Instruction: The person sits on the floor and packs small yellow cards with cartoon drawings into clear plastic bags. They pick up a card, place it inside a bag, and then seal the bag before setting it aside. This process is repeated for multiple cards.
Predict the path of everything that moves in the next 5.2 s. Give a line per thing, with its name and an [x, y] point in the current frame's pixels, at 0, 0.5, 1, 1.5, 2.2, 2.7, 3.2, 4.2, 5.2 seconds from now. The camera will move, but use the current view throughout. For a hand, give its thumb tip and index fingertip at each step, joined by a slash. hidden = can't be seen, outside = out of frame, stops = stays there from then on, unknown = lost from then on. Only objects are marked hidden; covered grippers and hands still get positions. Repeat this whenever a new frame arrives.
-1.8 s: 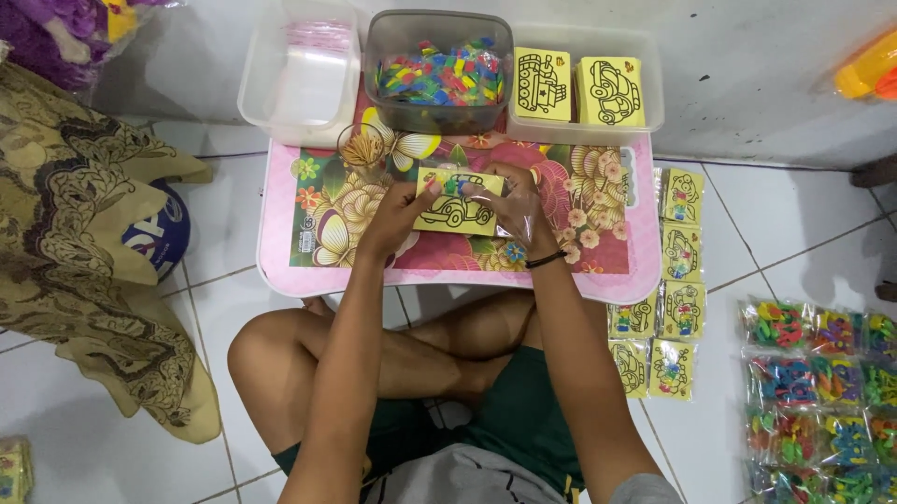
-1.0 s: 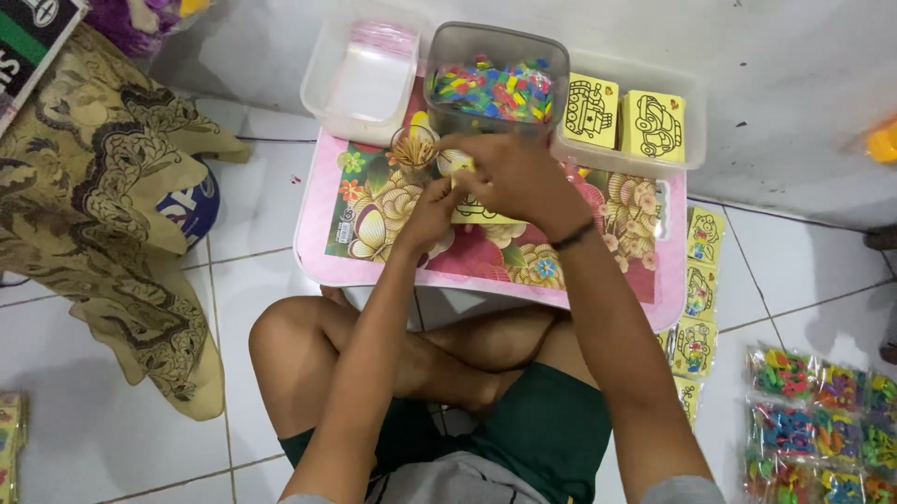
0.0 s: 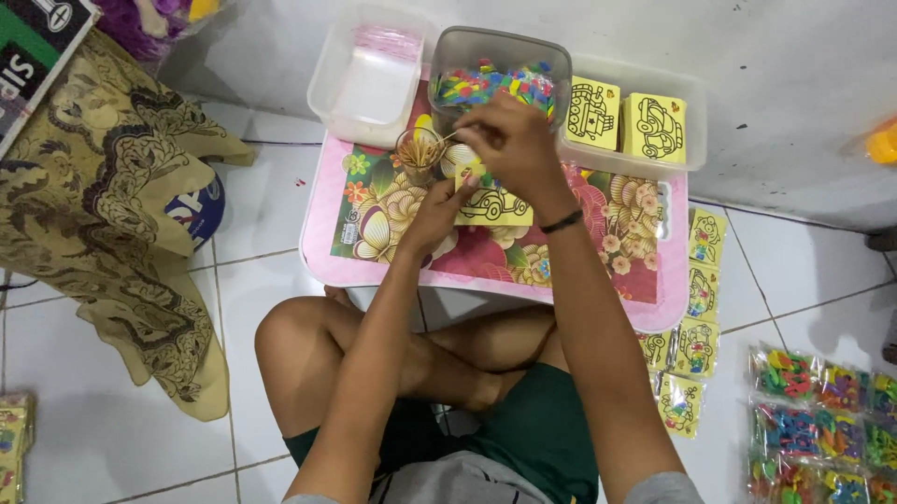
bagged yellow car card with colored packets: [492, 197] [495, 196] [498, 198] [493, 193] [493, 195] [493, 194] [495, 188] [518, 238] [506, 251]
thin wooden stick: [451, 137] [596, 203] [554, 201] hidden hidden hidden hidden hidden hidden
left hand: [470, 179]/[478, 199] [471, 177]/[478, 198] [472, 179]/[481, 199] [473, 172]/[486, 194] [481, 189]/[485, 200] [477, 189]/[479, 197] [480, 184]/[478, 198] [501, 223]/[503, 227] [492, 219]/[490, 237]
right hand: [457, 134]/[457, 127] [617, 212]/[619, 206] [557, 203]/[559, 197] [519, 195]/[521, 187] [539, 190]/[528, 191] [568, 203]/[522, 186] [509, 226]/[545, 177] [549, 197]/[545, 206] [562, 194]/[555, 182]

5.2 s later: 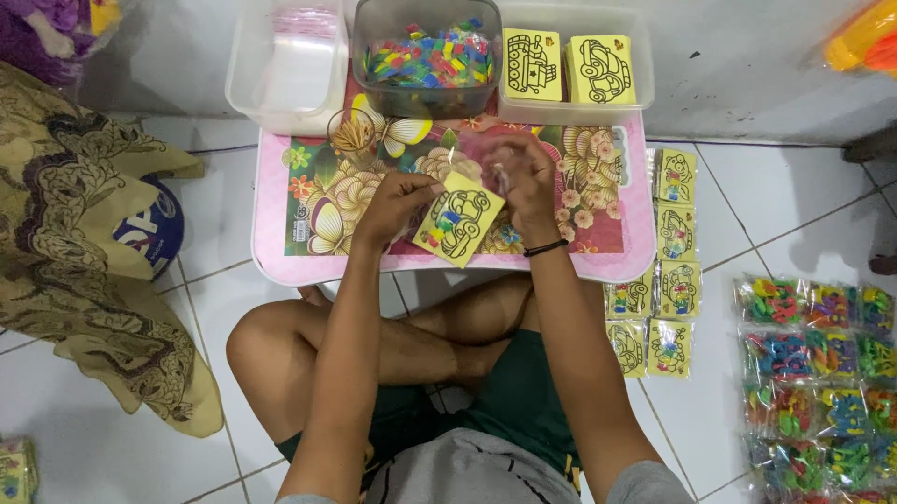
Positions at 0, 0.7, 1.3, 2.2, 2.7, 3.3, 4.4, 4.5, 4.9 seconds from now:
bagged yellow car card with colored packets: [458, 218] [457, 189] [463, 198] [464, 195] [471, 190] [465, 181] [464, 163] [470, 161] [498, 163]
left hand: [438, 187]/[440, 206] [425, 170]/[440, 177] [420, 160]/[408, 135] [431, 164]/[433, 145] [434, 164]/[439, 173] [431, 163]/[431, 191] [426, 158]/[430, 187] stops
right hand: [504, 149]/[496, 137] [474, 167]/[475, 132] [478, 166]/[477, 147] [479, 159]/[479, 152] [484, 151]/[487, 160] [482, 157]/[492, 125] [489, 156]/[484, 140] [497, 154]/[491, 137] [520, 160]/[517, 140]

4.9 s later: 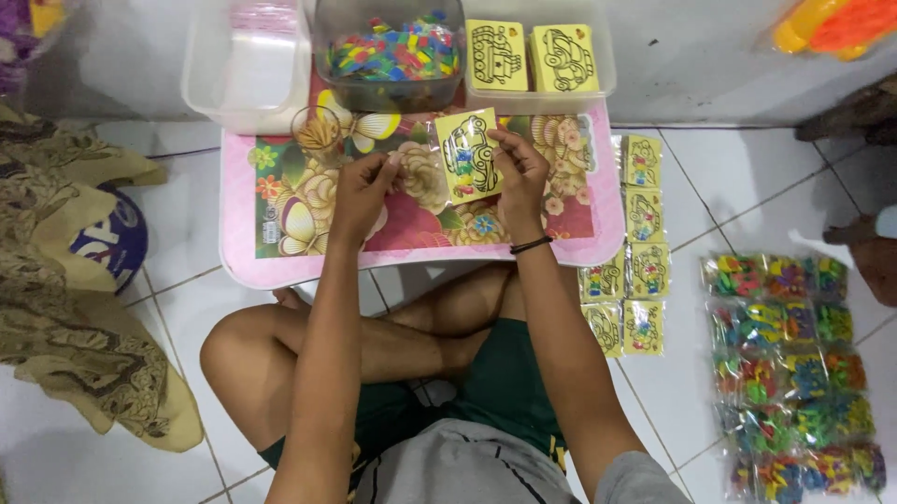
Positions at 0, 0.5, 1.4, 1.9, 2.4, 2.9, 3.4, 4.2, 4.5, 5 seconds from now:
bagged yellow car card with colored packets: [469, 155] [631, 203] [640, 302] [646, 300] [642, 298] [652, 323] stops
clear plastic bag: hidden hidden hidden hidden hidden hidden hidden hidden [227, 45] [286, 16]
left hand: [395, 157]/[405, 180] [387, 154]/[394, 172] [390, 152]/[396, 169] [396, 153]/[399, 168] [396, 152]/[399, 169] [397, 155]/[402, 173] [397, 157]/[404, 174] [396, 169]/[397, 138] [389, 160]/[390, 163] [379, 142]/[395, 158]
right hand: [491, 152]/[487, 132] [653, 202]/[651, 186] [631, 311]/[623, 305] [604, 301]/[610, 301] [626, 307]/[638, 293] [656, 225]/[677, 207] [335, 35]/[311, 9] [264, 71]/[261, 65] [248, 45]/[252, 48] outside

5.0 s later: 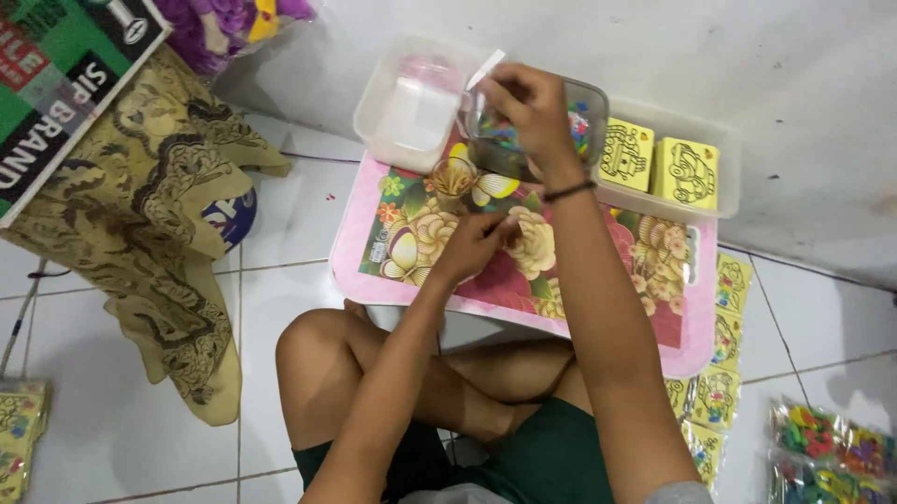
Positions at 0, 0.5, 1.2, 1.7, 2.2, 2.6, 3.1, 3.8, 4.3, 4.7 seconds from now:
clear plastic bag: [484, 112] [521, 227] [531, 259] [533, 258] [514, 244] [518, 240] [513, 240] [520, 236] [514, 230] [508, 238]
yellow cartoon car card: [688, 172] [688, 172] [688, 172] [688, 172] [688, 172] [688, 172] [685, 175] [734, 158] [599, 228] [625, 250]
left hand: [512, 223]/[516, 238] [505, 216]/[507, 235] [535, 249]/[531, 266] [524, 252]/[518, 253] [521, 238]/[509, 242] [523, 242]/[509, 246] [525, 245]/[516, 251] [522, 246]/[515, 252] [523, 238]/[513, 243] [523, 235]/[511, 246]
right hand: [483, 87]/[481, 86] [540, 267]/[541, 247] [543, 257]/[548, 256] [557, 240]/[555, 244] [580, 234]/[575, 242] [589, 233]/[576, 238] [678, 187]/[694, 180] [773, 168]/[770, 163] [639, 231]/[648, 215] [655, 246]/[661, 230]

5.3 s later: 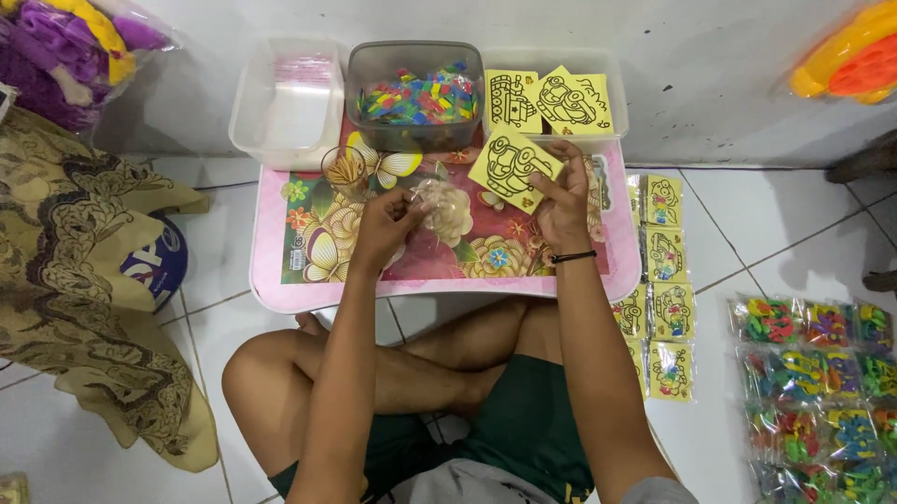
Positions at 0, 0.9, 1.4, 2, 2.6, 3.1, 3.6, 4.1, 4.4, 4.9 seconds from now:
clear plastic bag: [425, 217] [423, 237] [423, 240] [424, 244] [436, 249] [440, 243] [443, 246] [439, 252] [457, 199] [462, 193]
yellow cartoon car card: [514, 169] [495, 188] [490, 197] [489, 200] [477, 217] [459, 222] [447, 244] [436, 253] [455, 200] [449, 197]
left hand: [428, 206]/[422, 211] [435, 217]/[435, 228] [437, 219]/[439, 228] [439, 218]/[438, 230] [444, 236]/[448, 231] [445, 215]/[442, 215] [442, 213]/[443, 213] [440, 207]/[447, 204] [404, 191]/[430, 196] [433, 204]/[432, 191]
right hand: [533, 175]/[557, 144] [513, 177]/[528, 146] [505, 185]/[516, 152] [506, 184]/[520, 160] [491, 192]/[505, 179] [484, 208]/[483, 186] [476, 224]/[472, 209] [472, 239]/[464, 217] [491, 197]/[493, 173] [488, 200]/[492, 167]

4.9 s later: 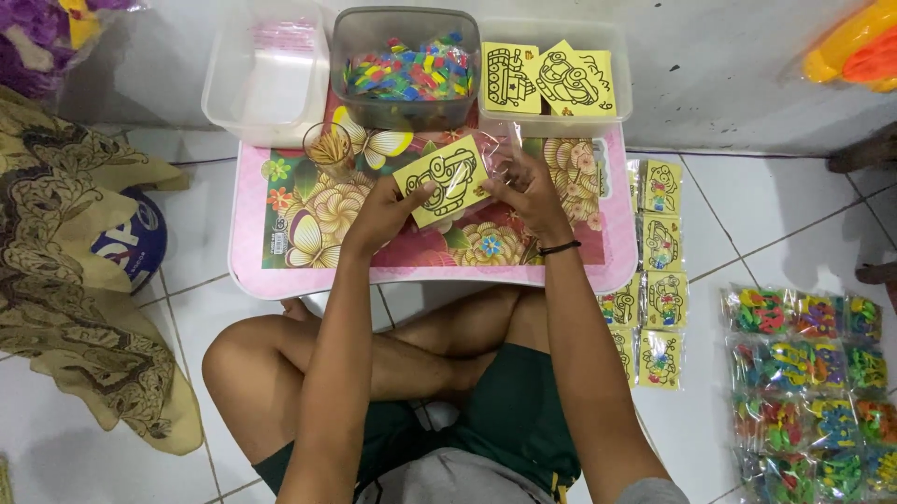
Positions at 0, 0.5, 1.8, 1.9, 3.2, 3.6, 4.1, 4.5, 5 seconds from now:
clear plastic bag: [457, 176] [457, 172] [460, 177] [458, 175] [439, 168] [440, 168] [442, 172] [451, 186] [450, 190]
strip of small colored packets: hidden hidden hidden hidden hidden hidden [503, 60] [525, 161] [504, 172]
left hand: [426, 188]/[425, 174] [426, 183]/[432, 186] [424, 187]/[432, 184] [424, 181]/[430, 176] [412, 170]/[419, 183] [414, 171]/[419, 187] [414, 172]/[422, 180] [419, 184]/[423, 188] [416, 185]/[423, 187]
right hand: [484, 184]/[488, 149] [480, 184]/[486, 150] [486, 165]/[482, 151] [499, 158]/[489, 159] [430, 49]/[419, 41] [429, 52]/[433, 50] [526, 73]/[526, 58] [541, 157]/[540, 150] [523, 171]/[521, 160]

